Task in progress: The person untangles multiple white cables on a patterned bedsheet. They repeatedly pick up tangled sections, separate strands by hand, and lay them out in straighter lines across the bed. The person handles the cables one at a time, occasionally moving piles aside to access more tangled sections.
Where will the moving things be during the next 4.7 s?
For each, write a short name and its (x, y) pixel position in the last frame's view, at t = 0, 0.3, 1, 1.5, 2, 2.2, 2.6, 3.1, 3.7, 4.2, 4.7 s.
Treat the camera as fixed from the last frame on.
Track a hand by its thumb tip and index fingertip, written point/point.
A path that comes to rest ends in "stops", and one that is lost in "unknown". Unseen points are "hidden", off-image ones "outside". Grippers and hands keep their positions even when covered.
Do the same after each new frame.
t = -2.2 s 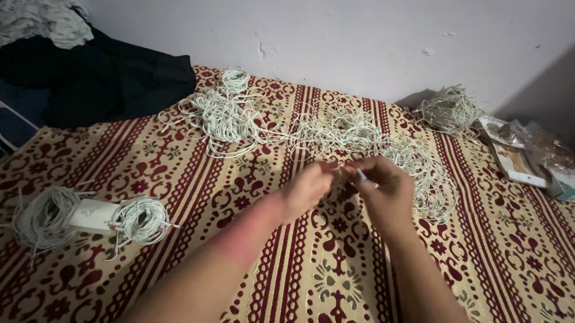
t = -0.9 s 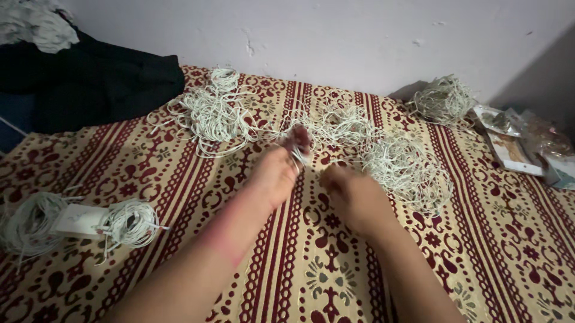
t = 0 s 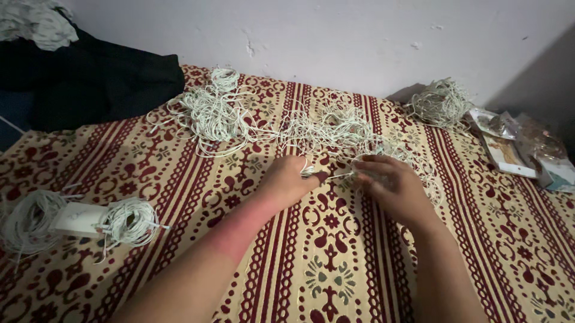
small coiled white cable: (309, 170) (314, 173) (336, 181) (344, 173) (306, 167) (309, 171) (320, 179) (324, 176) (321, 174) (312, 168) (313, 167)
tangled white cable bunch: (409, 166) (409, 166) (382, 171) (403, 165) (378, 168) (376, 166) (402, 164) (402, 162) (396, 155) (386, 174) (384, 173)
left hand: (319, 179)/(305, 179) (327, 184)/(306, 183) (342, 195)/(342, 179) (352, 187)/(351, 174) (311, 176)/(303, 180) (318, 182)/(309, 180) (327, 190)/(312, 188) (328, 190)/(318, 186) (326, 187)/(313, 184) (322, 177)/(307, 184) (313, 177)/(317, 170)
right hand: (359, 179)/(355, 166) (360, 188)/(359, 177) (394, 151)/(390, 164) (450, 148)/(441, 161) (386, 153)/(408, 146) (395, 152)/(401, 150) (364, 160)/(368, 154) (342, 171)/(378, 140) (355, 173)/(389, 138) (384, 161)/(398, 155) (324, 194)/(322, 181)

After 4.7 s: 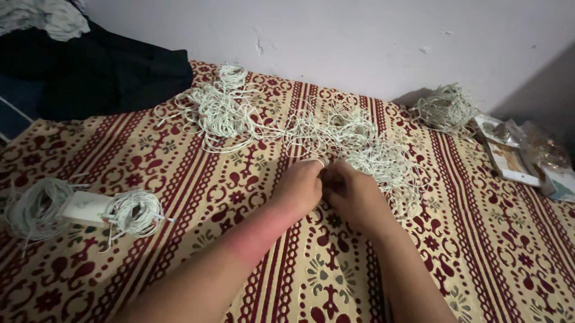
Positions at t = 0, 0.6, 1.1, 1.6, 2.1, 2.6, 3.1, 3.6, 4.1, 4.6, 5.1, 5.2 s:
small coiled white cable: (317, 164) (332, 172) (341, 179) (346, 183) (326, 181) (327, 177) (341, 178) (334, 190) (323, 166) (324, 182) (328, 161) (331, 166)
tangled white cable bunch: (388, 172) (402, 173) (400, 163) (402, 161) (399, 165) (410, 172) (413, 172) (460, 174) (414, 179) stops
left hand: (317, 174)/(321, 168) (335, 185)/(325, 186) (346, 192)/(334, 192) (350, 196)/(335, 193) (331, 191)/(321, 195) (334, 189)/(320, 185) (343, 196)/(333, 194) (336, 202)/(324, 198) (324, 182)/(321, 190) (326, 166)/(325, 184) (318, 159)/(324, 171) (320, 159)/(325, 171)
right hand: (328, 191)/(326, 178) (358, 177)/(353, 153) (383, 179)/(367, 157) (402, 182)/(388, 160) (386, 186)/(384, 157) (350, 177)/(351, 170) (380, 162)/(379, 159) (439, 172)/(443, 166) (369, 154)/(364, 136) (318, 191)/(320, 177) (327, 171)/(326, 158) (327, 174)/(323, 162)

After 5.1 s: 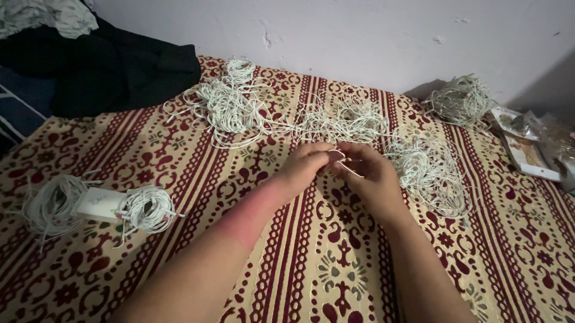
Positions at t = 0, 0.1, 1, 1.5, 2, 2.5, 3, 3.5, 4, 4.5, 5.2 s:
small coiled white cable: (340, 159) (343, 163) (341, 160) (344, 162) (351, 174) (342, 170) (338, 167) (306, 187) (135, 187) (149, 194) hidden
left hand: (329, 156)/(335, 169) (331, 156)/(336, 169) (332, 162)/(338, 161) (334, 162)/(338, 168) (335, 172)/(342, 170) (328, 168)/(334, 161) (323, 169)/(327, 154) (296, 190)/(294, 172) (104, 183)/(107, 176) (128, 211)/(127, 202) (353, 215)/(355, 191)
right hand: (339, 169)/(338, 155) (339, 172)/(335, 160) (349, 168)/(350, 161) (348, 169)/(344, 163) (362, 159)/(353, 173) (353, 159)/(344, 167) (346, 167)/(353, 163) (313, 180)/(321, 175) (140, 164)/(152, 167) (161, 170)/(174, 165) (373, 189)/(384, 172)

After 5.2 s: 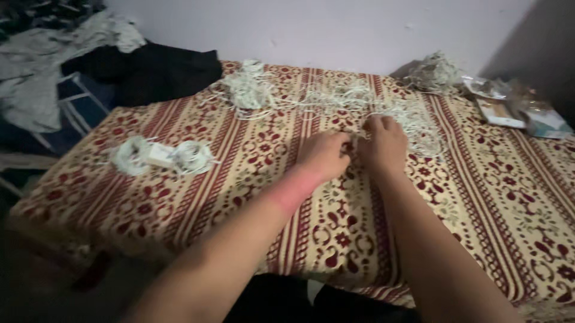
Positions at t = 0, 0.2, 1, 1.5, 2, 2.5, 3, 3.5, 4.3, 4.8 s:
tangled white cable bunch: (413, 130) (416, 120) (383, 116) (365, 110) (356, 118) (356, 136) (367, 109) (381, 127) (355, 140) (366, 138)
loose white cable tangle: (337, 96) (337, 96) (337, 96) (337, 96) (337, 96) (318, 105) (312, 66) (316, 60) stops
left hand: (346, 156)/(346, 140) (375, 155)/(372, 124) (383, 126)/(371, 103) (332, 115)/(331, 91) (329, 122)/(328, 100) (340, 120)/(339, 113) (288, 92)/(283, 70) (314, 117)/(313, 103) (377, 156)/(378, 115) (369, 165)/(364, 111)
right hand: (361, 139)/(368, 125) (399, 134)/(419, 108) (402, 125)/(401, 122) (443, 113)/(442, 110) (429, 130)/(425, 119) (365, 155)/(379, 125) (366, 140)/(386, 113) (414, 147)/(406, 139) (385, 147)/(378, 136) (394, 150)/(384, 141)

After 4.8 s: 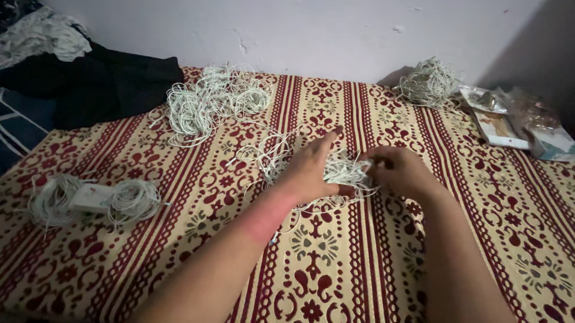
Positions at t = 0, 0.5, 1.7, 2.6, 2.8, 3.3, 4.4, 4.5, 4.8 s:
tangled white cable bunch: (328, 175) (324, 164) (309, 170) (348, 171) stops
large white cable pile: (199, 104) (199, 104) (199, 104) (289, 94) (342, 104) (385, 110) (389, 120) (393, 122) (452, 83)
left hand: (340, 193)/(334, 129) (316, 168)/(312, 137) (285, 132)/(268, 111) (308, 120)/(306, 99) (348, 133)/(357, 115) (361, 83)/(360, 70) (393, 98)/(379, 76) (393, 97)/(375, 76) (460, 119)/(408, 70)
right hand: (369, 174)/(359, 162) (468, 153)/(460, 143) (347, 176)/(344, 162) (339, 152)/(342, 136) (365, 134)/(374, 121) (372, 137)/(419, 102) (403, 129)/(406, 105) (409, 133)/(412, 112) (470, 90)/(466, 79)

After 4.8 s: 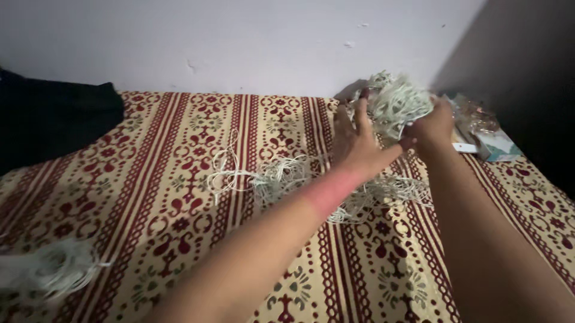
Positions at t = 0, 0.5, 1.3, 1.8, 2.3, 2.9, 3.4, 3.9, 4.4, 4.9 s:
tangled white cable bunch: (364, 196) (364, 196) (364, 196) (364, 196) (364, 196) (318, 196) (289, 199) (199, 193) (205, 214) (209, 226)
large white cable pile: (398, 106) (464, 85) (379, 149) (370, 149) (409, 142) (464, 147) (536, 139) (513, 151) (345, 184) (351, 181)
left hand: (410, 141)/(357, 93) (432, 136)/(390, 120) (333, 126)/(332, 131) (310, 130)/(315, 136) (313, 143)/(314, 144) (335, 159)/(324, 130) (302, 175)/(293, 131) (180, 153)/(185, 132) (215, 145)/(215, 134) (243, 146)/(247, 141)
right hand: (415, 108)/(411, 98) (452, 92)/(459, 89) (385, 171)/(390, 159) (375, 171)/(384, 138) (398, 150)/(420, 141) (458, 143)/(447, 141) (531, 130)/(517, 132) (512, 142)/(496, 138) (347, 202)/(347, 181) (242, 174)/(255, 149)

